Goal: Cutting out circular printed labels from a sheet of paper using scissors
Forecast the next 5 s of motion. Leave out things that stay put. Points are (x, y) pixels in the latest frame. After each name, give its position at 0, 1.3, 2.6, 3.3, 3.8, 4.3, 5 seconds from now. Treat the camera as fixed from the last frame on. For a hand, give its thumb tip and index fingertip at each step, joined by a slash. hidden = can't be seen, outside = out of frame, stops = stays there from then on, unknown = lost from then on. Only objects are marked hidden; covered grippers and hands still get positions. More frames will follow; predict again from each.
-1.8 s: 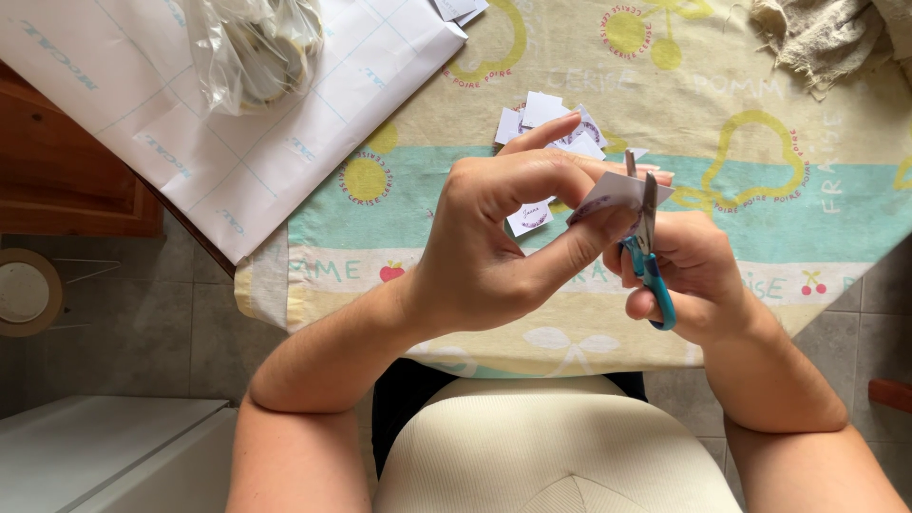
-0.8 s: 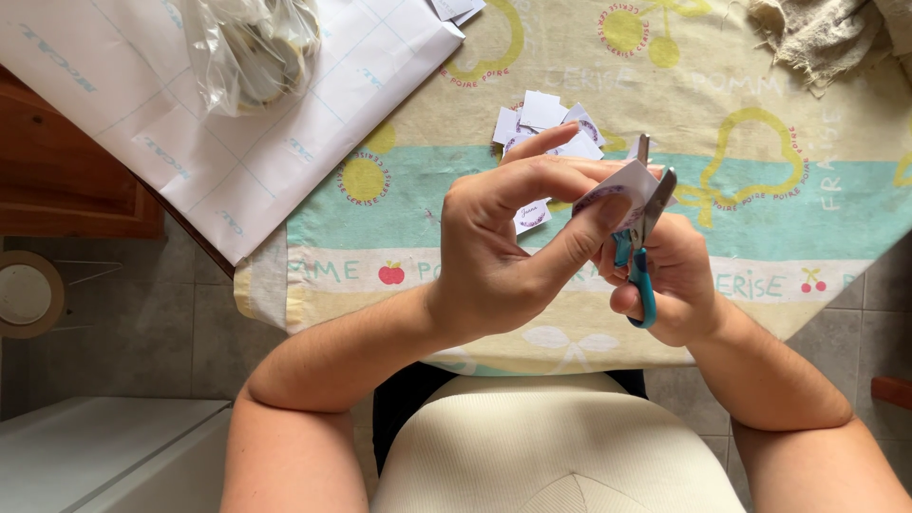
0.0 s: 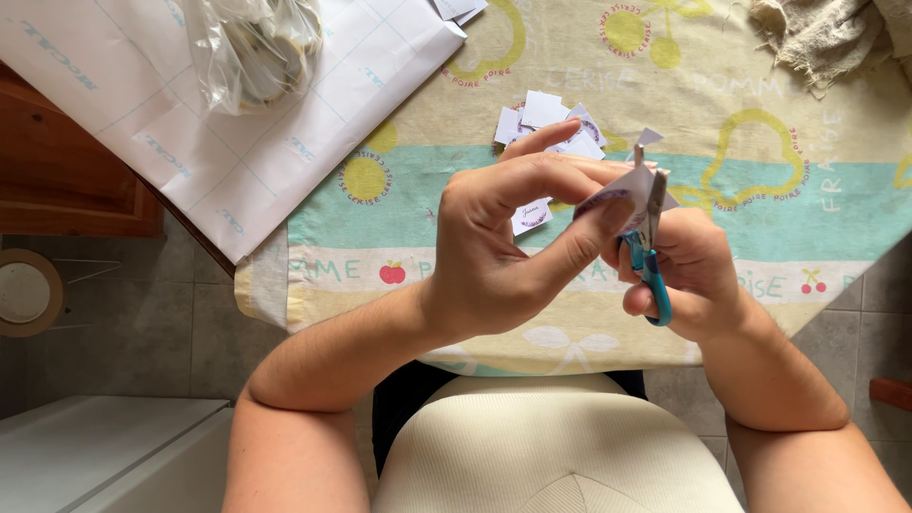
white paper label with purple print: (617, 195) (621, 204) (619, 211) stops
left hand: (620, 207)/(615, 221) (629, 219)/(619, 235) (628, 215)/(619, 227) (636, 227)/(624, 232) (634, 219)/(626, 235) (635, 221)/(623, 252) (636, 218)/(615, 255)
right hand: (640, 303)/(640, 281) (640, 307)/(636, 276) (630, 303)/(618, 269) (645, 306)/(627, 267) (642, 303)/(600, 245) (649, 306)/(639, 274) (636, 305)/(590, 237)

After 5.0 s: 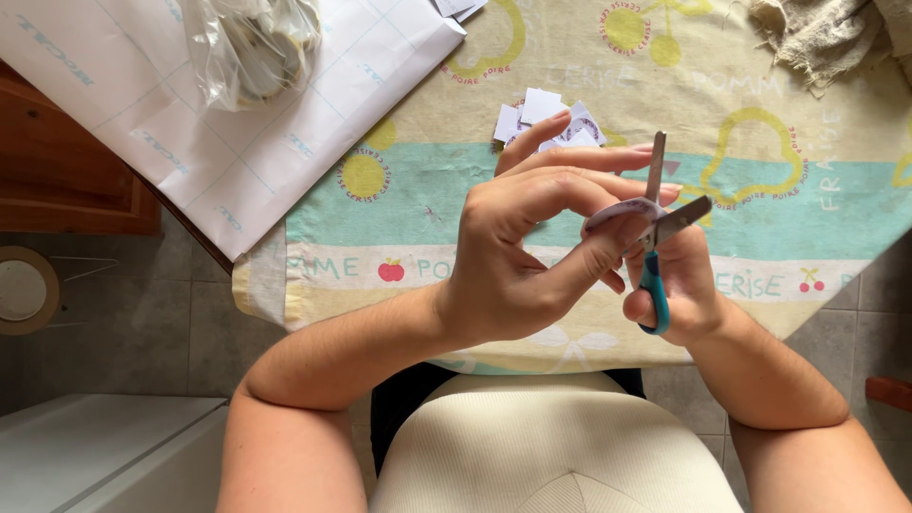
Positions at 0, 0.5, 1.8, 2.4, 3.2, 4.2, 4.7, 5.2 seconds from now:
teal-handled scissors: (651, 244) (653, 246) (732, 69) (739, 129) (738, 131) (744, 134) (741, 144) (735, 174)
white paper label with purple print: (623, 212) (621, 214) outside (786, 43) (769, 53) (781, 84) (772, 113) (754, 147)
left hand: (639, 215)/(617, 253) (636, 221)/(620, 255) (769, 10)/(734, 37) (802, 60)/(738, 131) (790, 70)/(718, 140) (809, 95)/(746, 164) (808, 126)/(743, 185) (784, 163)/(723, 207)
right hand: (638, 303)/(591, 235) (641, 305)/(613, 227) (719, 172)/(658, 154) (739, 227)/(663, 192) (739, 236)/(694, 203) (746, 240)/(645, 128) (755, 265)/(733, 226) (737, 291)/(666, 155)

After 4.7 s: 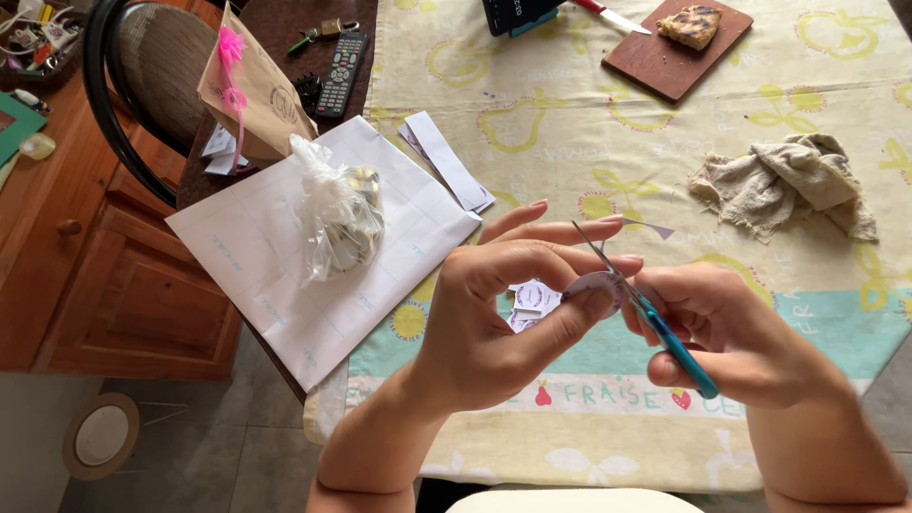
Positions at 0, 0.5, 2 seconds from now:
teal-handled scissors: (636, 296) (648, 314) (659, 270)
left hand: (613, 294)/(590, 322) (610, 311)/(583, 334) (611, 285)/(590, 290)
right hand: (652, 372)/(656, 349) (667, 395)/(606, 303) (672, 331)/(638, 278)

